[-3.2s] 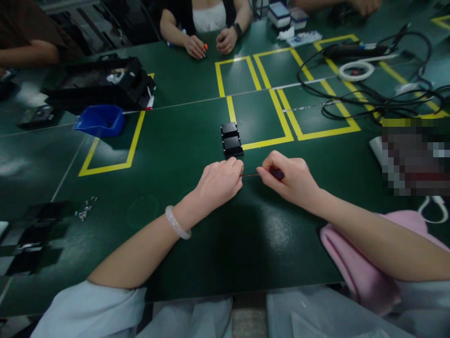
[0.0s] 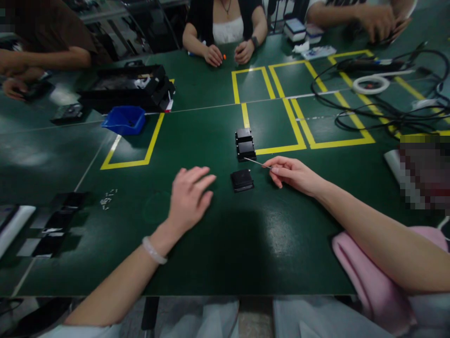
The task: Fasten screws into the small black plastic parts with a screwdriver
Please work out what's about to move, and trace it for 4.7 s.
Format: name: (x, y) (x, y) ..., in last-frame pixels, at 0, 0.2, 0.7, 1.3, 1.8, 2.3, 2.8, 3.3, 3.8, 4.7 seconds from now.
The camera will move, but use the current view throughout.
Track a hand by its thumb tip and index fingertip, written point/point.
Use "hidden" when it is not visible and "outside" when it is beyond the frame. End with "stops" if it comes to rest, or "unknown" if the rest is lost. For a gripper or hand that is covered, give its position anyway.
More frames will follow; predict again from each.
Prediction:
purple-handled screwdriver: (266, 166) (266, 165) (273, 151) (268, 148) (281, 141) (279, 151) (264, 161) (267, 160) (264, 163) (252, 173)
small black plastic part: (242, 180) (242, 180) (242, 180) (242, 180) (242, 180) (240, 177) (238, 175) (231, 171) (223, 175) (224, 173)
left hand: (209, 194)/(214, 178) (303, 261)/(330, 264) (338, 274)/(360, 273) (326, 261)/(342, 253) (245, 185)/(238, 160) (240, 186)/(243, 170) (242, 188)/(244, 167) (237, 180)/(231, 163) (226, 171)/(224, 163) (230, 169)/(226, 164)
right hand: (271, 170)/(264, 168) (273, 169)/(264, 167) (280, 154)/(284, 153) (277, 147)/(278, 149) (281, 135)/(280, 140) (282, 138)/(277, 151) (265, 161)/(265, 165) (270, 156)/(271, 161) (266, 159)/(268, 165) (251, 175)/(252, 177)

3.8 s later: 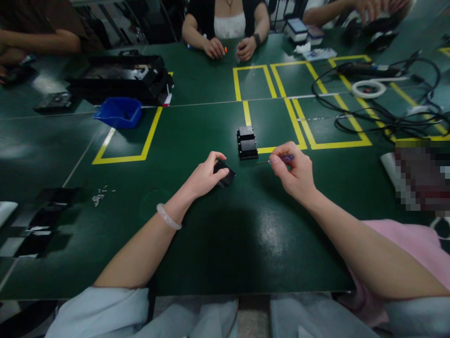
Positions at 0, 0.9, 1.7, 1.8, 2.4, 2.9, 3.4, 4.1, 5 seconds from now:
purple-handled screwdriver: (269, 161) (256, 171) (258, 168) (257, 168) (258, 170) stops
left hand: (227, 169)/(225, 161) (232, 167)/(227, 162) (233, 167)/(228, 163) (233, 167)/(229, 163) (235, 168)/(234, 168) stops
right hand: (271, 157)/(273, 163) (255, 173)/(256, 175) (257, 167)/(261, 168) (256, 168)/(261, 169) (259, 167)/(260, 168) (259, 164)/(262, 167) (260, 167)/(254, 164) (261, 167)/(257, 163) (261, 169)/(253, 164)

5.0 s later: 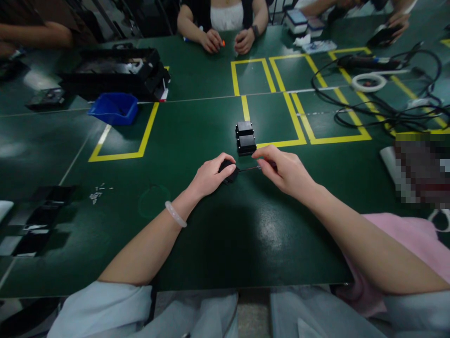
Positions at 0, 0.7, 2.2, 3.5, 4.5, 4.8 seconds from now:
right hand: (260, 163)/(252, 159) (263, 159)/(257, 152) (263, 160)/(259, 152) (264, 159)/(258, 154) stops

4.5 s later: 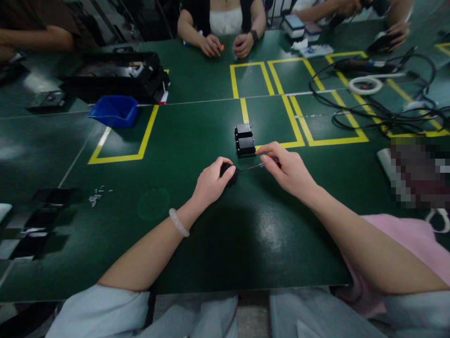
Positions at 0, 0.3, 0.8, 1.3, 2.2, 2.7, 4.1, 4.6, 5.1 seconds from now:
left hand: (234, 167)/(233, 166) (233, 167)/(232, 167) (234, 167)/(233, 166) (234, 167)/(233, 166) (234, 169)/(227, 157) (234, 169)/(227, 159) (236, 172)/(230, 161) (237, 175)/(228, 163) (238, 173)/(233, 160)

